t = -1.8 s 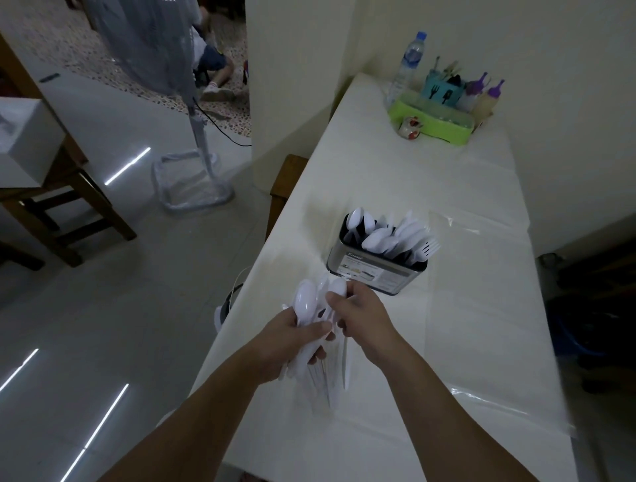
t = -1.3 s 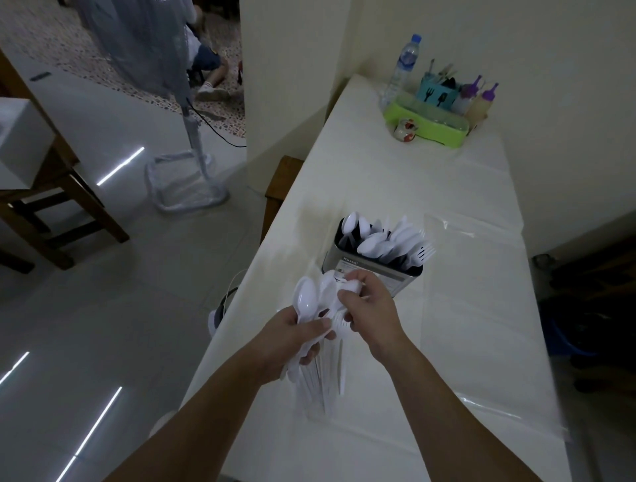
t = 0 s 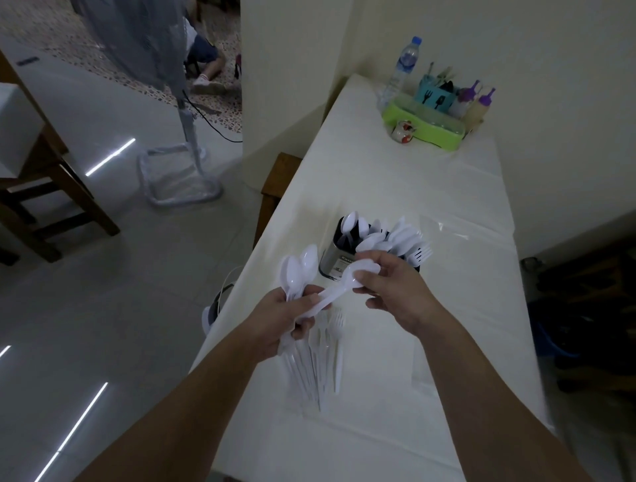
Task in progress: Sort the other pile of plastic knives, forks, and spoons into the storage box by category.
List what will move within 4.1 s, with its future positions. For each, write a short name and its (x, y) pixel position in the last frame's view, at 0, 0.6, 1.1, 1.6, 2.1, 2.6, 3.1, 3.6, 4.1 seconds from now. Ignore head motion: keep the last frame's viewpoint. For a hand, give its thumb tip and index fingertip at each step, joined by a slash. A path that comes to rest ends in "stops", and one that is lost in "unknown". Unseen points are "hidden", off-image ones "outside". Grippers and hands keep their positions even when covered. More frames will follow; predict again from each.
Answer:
bunch of white plastic spoons: (294, 288) (297, 263) (294, 243) (318, 233) (316, 226) (309, 223) (331, 230) (333, 227) (305, 230)
white plastic spoons: (340, 285) (358, 258) (379, 218) (372, 220) (363, 222) (354, 225) hidden hidden hidden
left hand: (318, 300)/(326, 301) (322, 262)/(331, 269) (320, 243)/(320, 243) (341, 235)/(337, 246) (338, 234)/(332, 244) (324, 233)/(325, 240) (344, 243)/(350, 244) (341, 238)/(349, 244) (313, 241)/(318, 240)
right hand: (356, 272)/(354, 261) (379, 241)/(375, 239) (406, 203)/(399, 200) (393, 199)/(390, 200) (373, 207)/(372, 205) (347, 230)/(359, 211) (350, 197)/(354, 179) (348, 222)/(348, 217) (382, 183)/(387, 175)

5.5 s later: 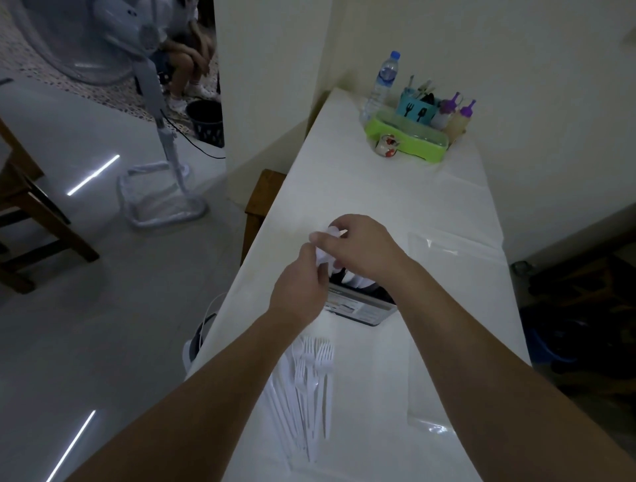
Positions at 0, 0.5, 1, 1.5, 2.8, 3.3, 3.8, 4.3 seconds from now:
bunch of white plastic spoons: (325, 248) (333, 244) (353, 252) (352, 254) (336, 265) (334, 270) stops
left hand: (326, 260)/(324, 254) (332, 261)/(324, 250) (306, 276)/(305, 267) (311, 269)/(312, 265) (309, 272)/(312, 261) (283, 288)/(286, 276) (279, 338)/(279, 328) (258, 400)/(247, 415)
right hand: (314, 230)/(324, 238) (334, 237)/(333, 242) (364, 234)/(360, 228) (368, 238)/(363, 229) (335, 267)/(339, 263) (359, 271)/(371, 255) (343, 358)/(349, 349) (314, 404)/(334, 403)

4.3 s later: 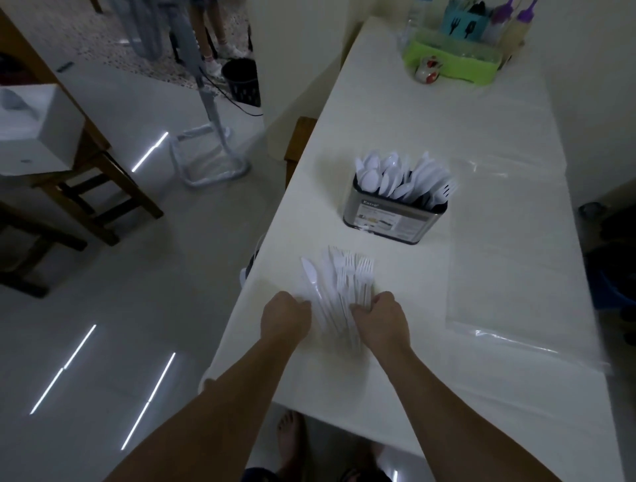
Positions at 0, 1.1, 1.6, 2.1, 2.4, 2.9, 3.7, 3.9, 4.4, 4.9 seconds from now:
bunch of white plastic knives: (324, 295) (324, 295) (297, 282) (288, 277) (283, 278) (285, 281) (283, 281) (280, 281) stops
left hand: (306, 298)/(297, 312) (306, 303)/(301, 302) (303, 302)/(302, 300) (298, 280)/(303, 294) (286, 278)/(296, 285) (296, 286)/(302, 290) (300, 279)/(299, 289) (296, 279)/(296, 289) (293, 281)/(293, 292) (301, 274)/(299, 291)
right hand: (355, 304)/(374, 306) (337, 324)/(337, 330) (321, 324)/(326, 335) (311, 315)/(309, 324) (327, 314)/(333, 318) (320, 319)/(322, 330) (330, 311)/(338, 306) (333, 309)/(337, 308) (334, 314)/(336, 313) (292, 307)/(295, 320)

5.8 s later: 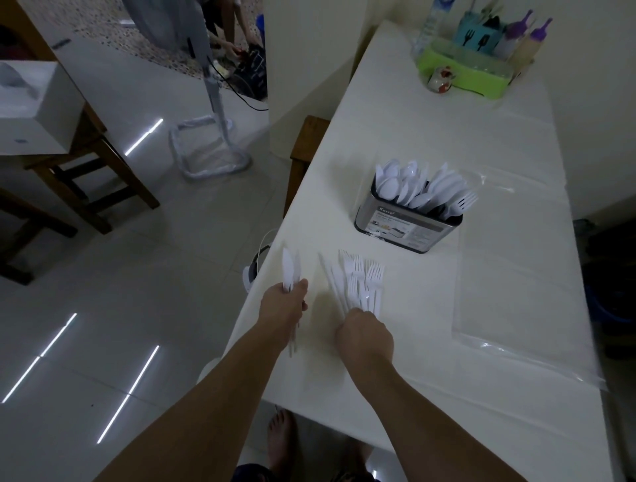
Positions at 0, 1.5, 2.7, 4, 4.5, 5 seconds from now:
bunch of white plastic knives: (291, 284) (309, 275) (425, 247) (492, 172) (481, 177) (490, 178)
left hand: (303, 281)/(305, 296) (321, 275)/(321, 288) (433, 266)/(424, 249) (407, 237)/(417, 211) (413, 230)/(410, 213) (414, 221)/(415, 191)
right hand: (356, 324)/(351, 323) (326, 309)/(323, 313) (429, 243)/(419, 237) (525, 156)/(515, 157) (516, 161)/(508, 161) (530, 166)/(521, 166)

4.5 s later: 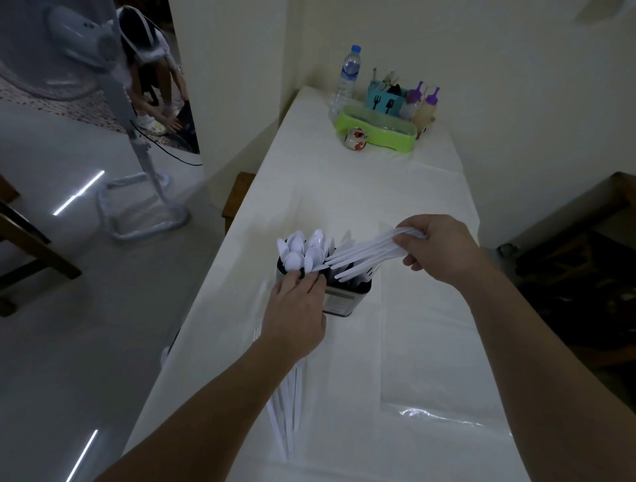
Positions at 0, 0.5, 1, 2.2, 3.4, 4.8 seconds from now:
bunch of white plastic knives: (374, 250) (381, 252) (379, 255) (355, 257) (349, 254) (342, 271)
left hand: (316, 308)/(319, 285) (320, 296)/(319, 264) (319, 296)/(319, 267) (330, 293)/(332, 283) (334, 278)/(331, 286) (250, 380)/(242, 399)
right hand: (401, 234)/(395, 235) (413, 239)/(406, 239) (410, 244)/(405, 245) (363, 241)/(359, 237) (357, 241)/(355, 234) (295, 401)/(299, 402)

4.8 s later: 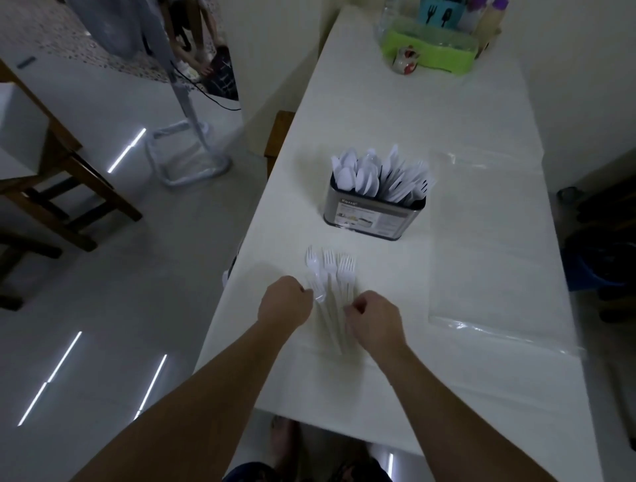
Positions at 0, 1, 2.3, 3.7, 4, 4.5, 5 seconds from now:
bunch of white plastic forks: (326, 288) (314, 283) (305, 277) (295, 268) (297, 269) (289, 273) (290, 274)
white plastic fork: hidden (355, 279) (359, 284) (314, 273) hidden hidden hidden
left hand: (307, 288)/(300, 304) (313, 295)/(311, 311) (318, 284)/(311, 295) (298, 280)/(305, 289) (306, 270)/(309, 290) (300, 281)/(300, 285) (302, 287)/(305, 277)
right hand: (349, 306)/(352, 309) (338, 310)/(344, 312) (356, 312)/(356, 330) (312, 298)/(309, 308) (307, 301)/(300, 305) (338, 305)/(347, 309) (345, 315)/(345, 316)

